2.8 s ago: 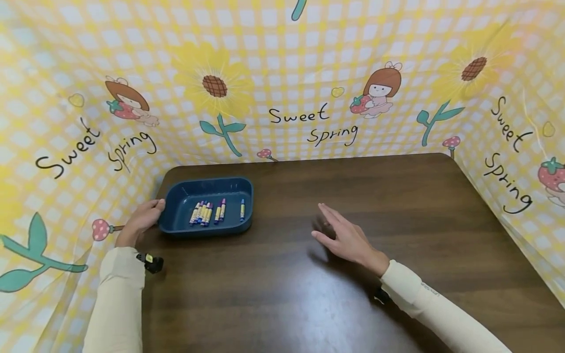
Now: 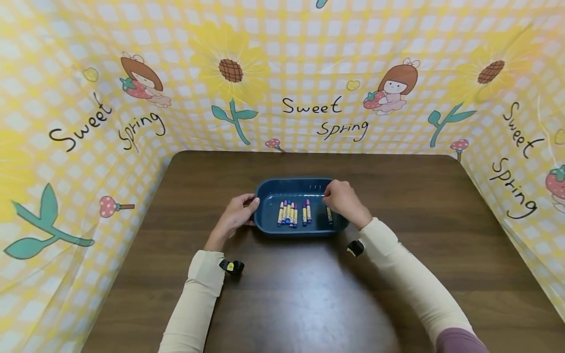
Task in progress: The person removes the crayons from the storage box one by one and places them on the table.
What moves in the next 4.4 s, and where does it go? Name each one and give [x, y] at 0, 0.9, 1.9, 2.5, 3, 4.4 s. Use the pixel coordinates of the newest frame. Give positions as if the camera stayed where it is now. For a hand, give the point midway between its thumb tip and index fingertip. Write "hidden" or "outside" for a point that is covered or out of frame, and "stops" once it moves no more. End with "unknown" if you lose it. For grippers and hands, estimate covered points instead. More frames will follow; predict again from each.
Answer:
blue crayon with yellow wrapper: [329, 214] hidden hidden [323, 211] [344, 201] [420, 212]
right hand: [316, 201] [314, 206] [313, 207] [306, 204] [327, 194] [405, 207]

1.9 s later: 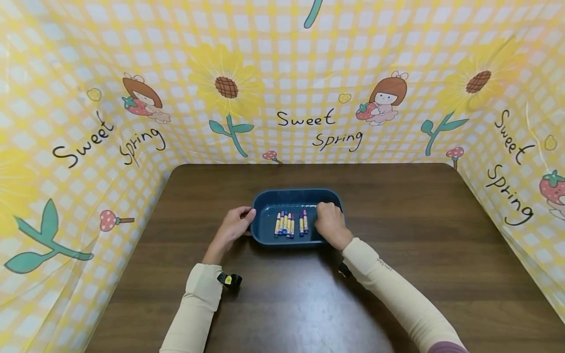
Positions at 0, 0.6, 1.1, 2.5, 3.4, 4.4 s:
blue crayon with yellow wrapper: hidden [314, 219] [335, 208] [416, 218] [412, 220] [408, 224]
right hand: [309, 216] [302, 213] [322, 202] [402, 214] stops

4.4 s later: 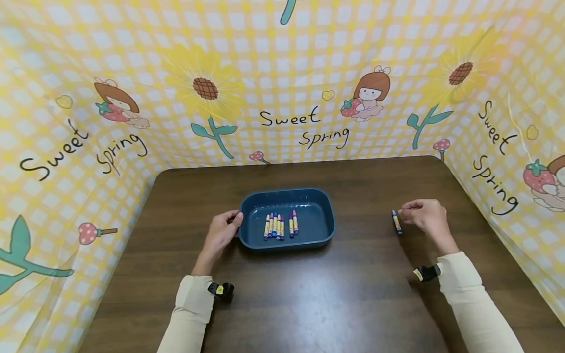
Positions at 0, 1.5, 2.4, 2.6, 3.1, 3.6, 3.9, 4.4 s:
right hand: [388, 211] [344, 200] [326, 194] [322, 194] [311, 196] [303, 198] [294, 200] [284, 205]

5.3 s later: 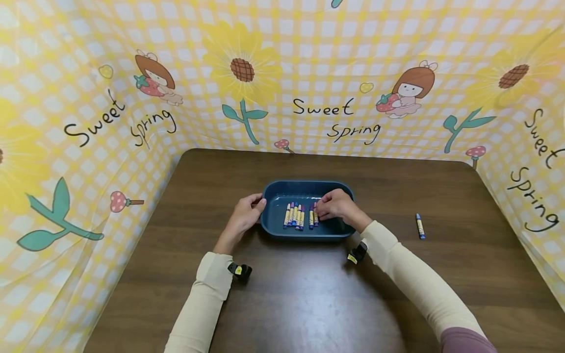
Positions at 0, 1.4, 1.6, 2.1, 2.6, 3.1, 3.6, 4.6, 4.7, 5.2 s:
pink crayon with yellow wrapper: [316, 215] [313, 212] [314, 213] [319, 216] [321, 210] [331, 203] [337, 201] [358, 200] [360, 201] [369, 205]
right hand: [306, 209] [304, 217] [303, 218] [306, 216] [308, 206] [319, 199] [326, 197] [348, 195] [350, 195] [358, 200]

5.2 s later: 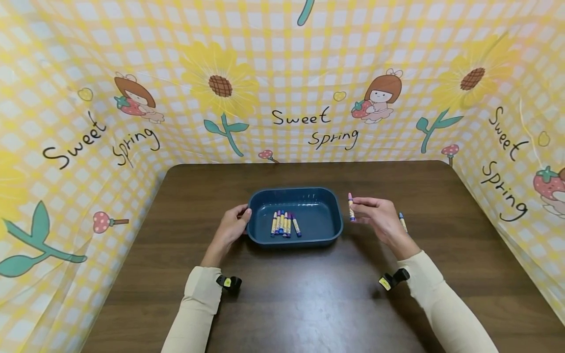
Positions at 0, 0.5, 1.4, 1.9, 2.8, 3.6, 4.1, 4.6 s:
pink crayon with yellow wrapper: [350, 207] [362, 206] [384, 211] [394, 213] [409, 220] [409, 224] stops
right hand: [340, 203] [352, 203] [373, 208] [383, 210] [397, 216] [398, 221] stops

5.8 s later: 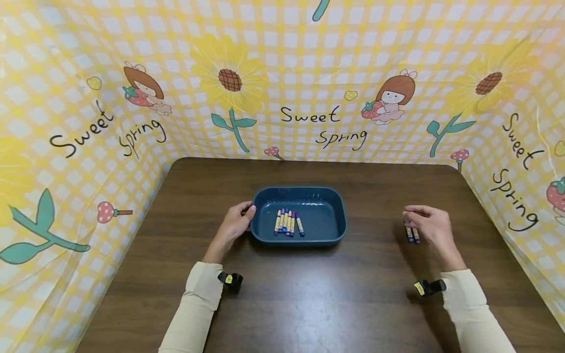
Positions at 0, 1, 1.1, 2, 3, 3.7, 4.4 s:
right hand: [393, 209] [357, 201] [353, 200] [313, 202] [289, 212] [289, 214] [287, 218]

